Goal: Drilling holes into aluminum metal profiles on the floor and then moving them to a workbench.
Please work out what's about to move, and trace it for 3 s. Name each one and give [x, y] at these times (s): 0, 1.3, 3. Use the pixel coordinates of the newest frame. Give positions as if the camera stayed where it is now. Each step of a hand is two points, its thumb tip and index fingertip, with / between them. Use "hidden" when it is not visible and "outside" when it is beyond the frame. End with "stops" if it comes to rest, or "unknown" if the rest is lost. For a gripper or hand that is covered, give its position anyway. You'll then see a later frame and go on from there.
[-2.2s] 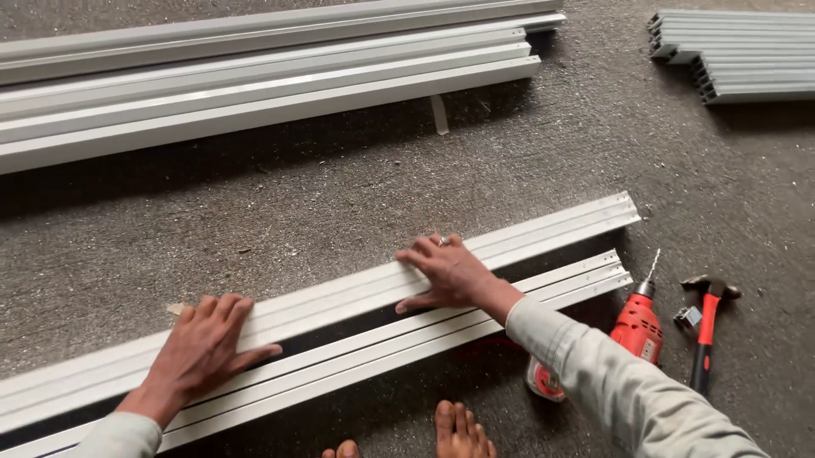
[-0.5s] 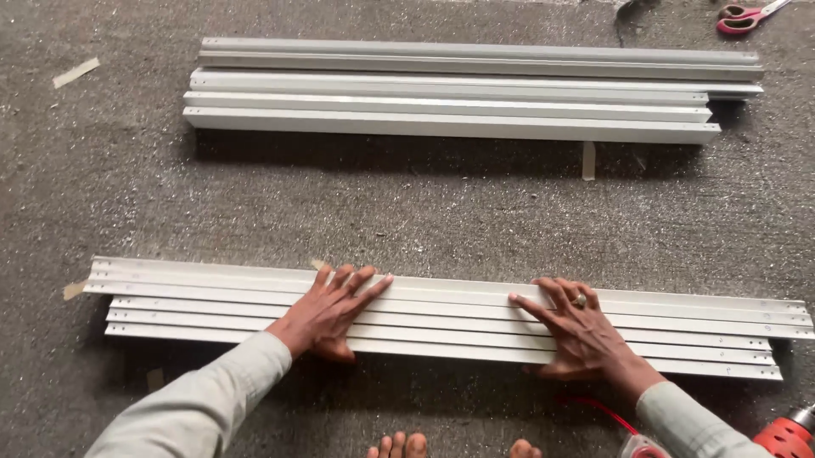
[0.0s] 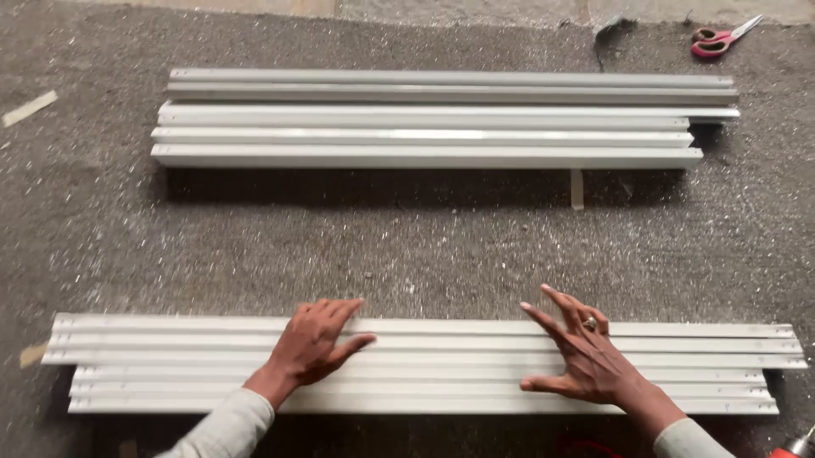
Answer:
left hand: [372, 354]/[364, 300] [399, 138]/[419, 177] [394, 122]/[420, 136]
right hand: [528, 391]/[524, 305] [440, 73]/[452, 67] [465, 119]/[437, 102]

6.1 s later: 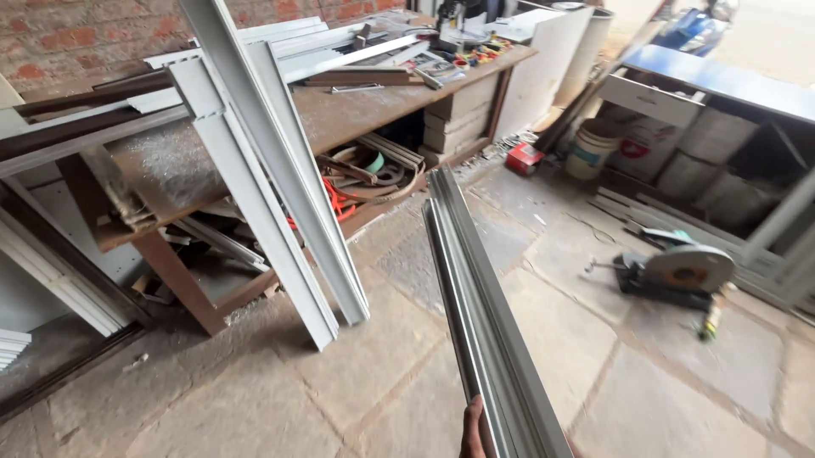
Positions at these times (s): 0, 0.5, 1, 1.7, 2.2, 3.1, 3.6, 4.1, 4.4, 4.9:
bundle of grey-white aluminum profiles: hidden [498, 226] [477, 131] [389, 49] [354, 50] [378, 58] [363, 59] [332, 69] [329, 75] [337, 72]

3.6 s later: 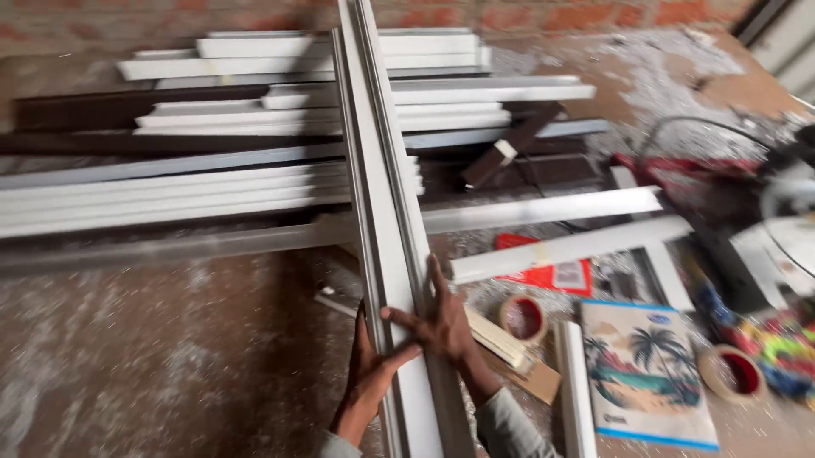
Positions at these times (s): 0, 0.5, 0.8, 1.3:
bundle of grey-white aluminum profiles: [400, 286] [274, 303] [264, 311] [265, 336]
left hand: [416, 346]/[363, 305] [290, 361]/[243, 323] [268, 364]/[223, 339] [285, 438]/[208, 398]
right hand: [384, 314]/[439, 255] [259, 331]/[323, 272] [252, 346]/[312, 284] [269, 404]/[319, 344]

